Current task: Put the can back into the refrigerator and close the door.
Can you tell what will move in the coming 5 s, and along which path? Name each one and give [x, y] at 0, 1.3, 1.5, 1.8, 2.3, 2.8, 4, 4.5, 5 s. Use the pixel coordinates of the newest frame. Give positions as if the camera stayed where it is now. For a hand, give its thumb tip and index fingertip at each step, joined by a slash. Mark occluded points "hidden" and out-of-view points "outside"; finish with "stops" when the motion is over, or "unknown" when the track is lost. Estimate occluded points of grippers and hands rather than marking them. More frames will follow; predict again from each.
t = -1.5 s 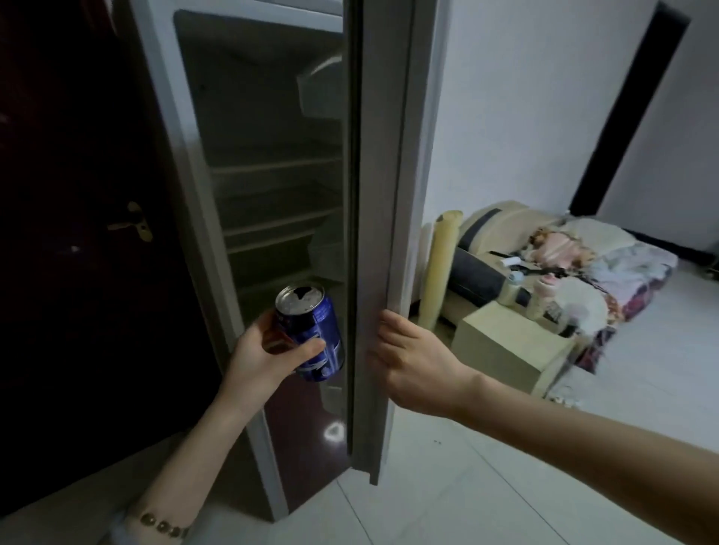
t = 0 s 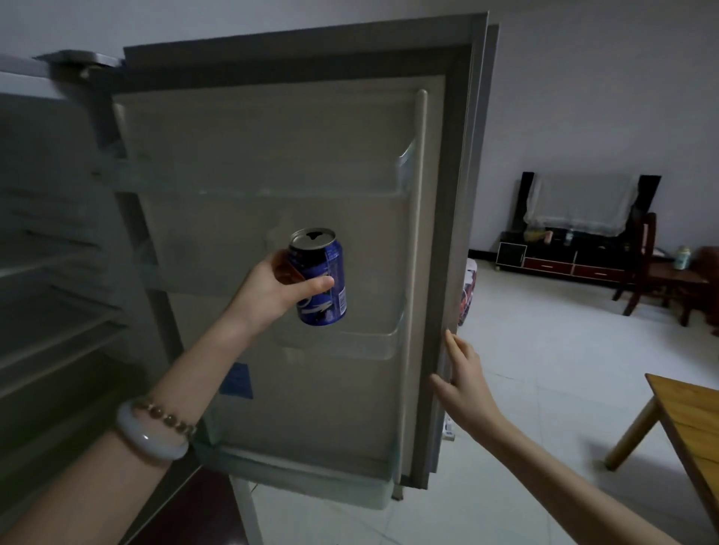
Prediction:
blue drink can: [318, 276] [471, 284] [471, 284] [471, 284] [471, 284] hidden hidden hidden hidden
dark red upper refrigerator door: [301, 267] [387, 251] [413, 258] [435, 284] [448, 346] [213, 394] outside outside outside
left hand: [332, 282]/[319, 259] [430, 333]/[395, 303] [427, 348]/[392, 316] [378, 388]/[365, 346] [320, 520]/[263, 468] outside outside outside outside
right hand: [428, 374]/[442, 327] [454, 369]/[442, 316] [459, 380]/[444, 322] [484, 385]/[447, 357] [447, 428]/[406, 410] outside outside outside outside

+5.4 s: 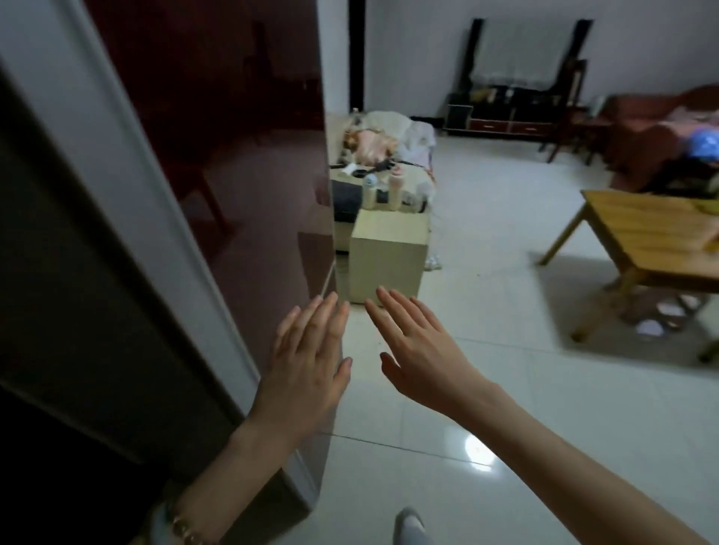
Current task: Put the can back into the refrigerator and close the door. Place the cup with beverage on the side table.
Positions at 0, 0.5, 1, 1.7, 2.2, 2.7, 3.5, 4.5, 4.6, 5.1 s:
left hand: [351, 357]/[340, 300] [545, 367]/[545, 313] outside outside outside outside outside outside outside outside
right hand: [390, 372]/[374, 310] [598, 367]/[633, 316] outside outside outside outside outside outside outside outside

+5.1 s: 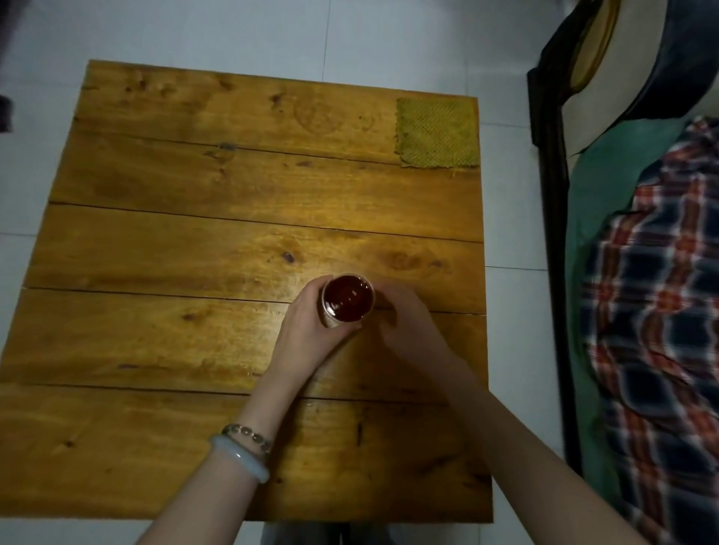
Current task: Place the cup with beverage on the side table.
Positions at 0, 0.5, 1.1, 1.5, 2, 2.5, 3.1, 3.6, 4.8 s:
clear plastic cup of brown beverage: [347, 300] [327, 247] outside hidden hidden hidden hidden hidden hidden
left hand: [365, 325]/[334, 278] [346, 285]/[311, 224] outside unknown
right hand: [386, 322]/[367, 290] [396, 270]/[357, 225] [178, 322]/outside unknown

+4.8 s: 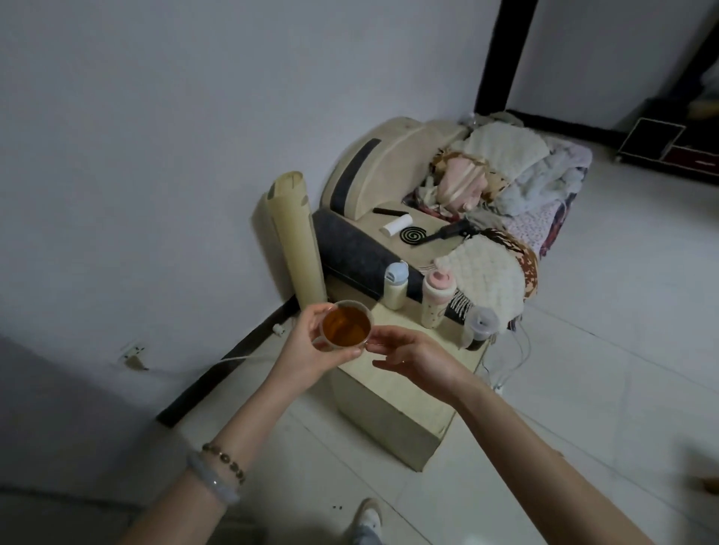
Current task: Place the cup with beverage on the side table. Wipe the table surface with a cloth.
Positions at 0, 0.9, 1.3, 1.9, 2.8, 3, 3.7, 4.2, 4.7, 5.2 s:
clear plastic cup of brown beverage: [346, 327] [402, 298] [410, 324] [412, 348] [413, 312] [413, 312] hidden hidden hidden hidden
left hand: [363, 354]/[339, 309] [401, 316]/[401, 283] [410, 339]/[410, 313] [411, 360]/[411, 336] [435, 291]/[454, 244] [480, 286]/[506, 233] outside unknown
right hand: [389, 365]/[362, 336] [418, 328]/[412, 311] [422, 348]/[418, 334] [420, 363]/[417, 353] [465, 308]/[479, 289] [504, 316]/[533, 289] outside unknown

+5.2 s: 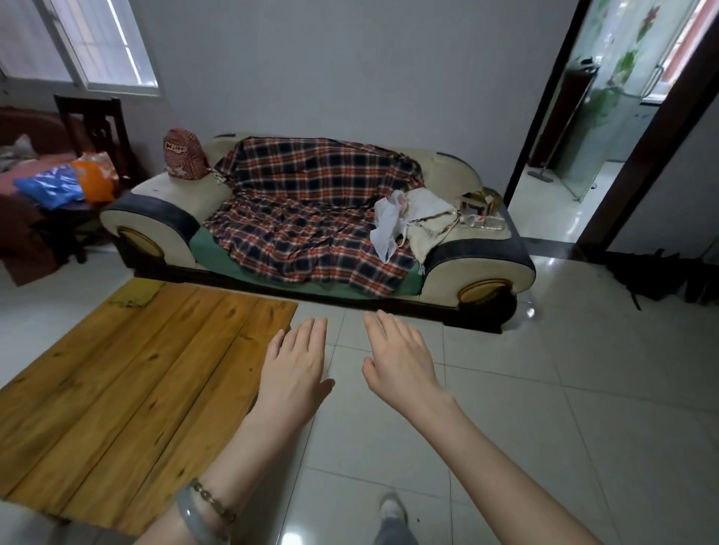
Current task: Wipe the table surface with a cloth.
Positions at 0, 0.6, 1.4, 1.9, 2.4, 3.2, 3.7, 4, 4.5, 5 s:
yellow-green cloth: [136, 292] [136, 292] [136, 292] [136, 292] [136, 292] [134, 291] [137, 294] [159, 289] [208, 300] [218, 313]
left hand: [326, 403]/[314, 333] [310, 291]/[286, 250] [195, 275]/[155, 248] [158, 288]/[119, 272] [136, 300]/[113, 305] [137, 312]/[119, 321] [134, 315]/[112, 323] [159, 319]/[139, 330] [207, 338]/[187, 357] [208, 351]/[180, 368]
right hand: [369, 352]/[367, 309] [336, 257]/[324, 231] [201, 244]/[180, 224] [161, 259]/[138, 245] [147, 280]/[131, 276] [128, 299]/[121, 299] [138, 298]/[130, 295] [163, 292]/[155, 293] [208, 302]/[201, 302] [212, 323]/[204, 319]

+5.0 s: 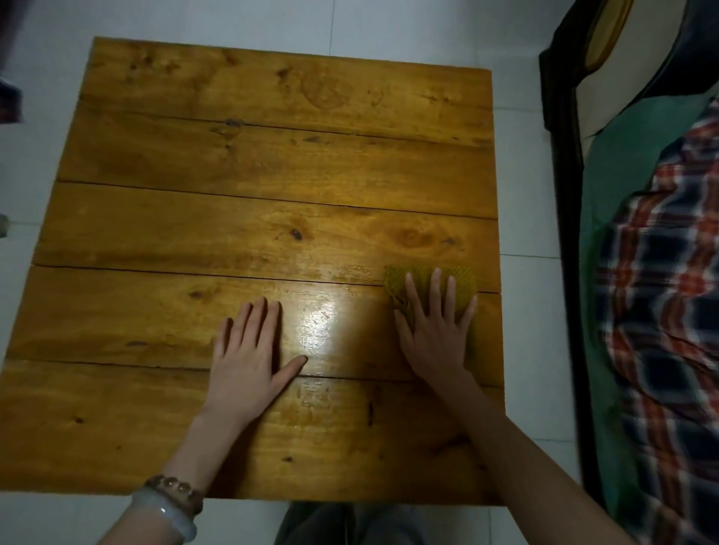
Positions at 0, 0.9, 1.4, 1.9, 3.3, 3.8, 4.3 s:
yellow-green cloth: [430, 306] [414, 318] [342, 314] [333, 256] [288, 242] [446, 269] [278, 349]
left hand: [305, 355]/[271, 306] [304, 376]/[269, 299] [285, 380]/[244, 308] [286, 397]/[243, 315] [288, 396]/[236, 318] [286, 398]/[235, 315] [250, 414]/[199, 331]
right hand: [398, 309]/[411, 278] [381, 340]/[374, 303] [315, 344]/[310, 303] [295, 270]/[303, 238] [256, 261]/[259, 225] [408, 277]/[420, 249] [249, 386]/[240, 347]

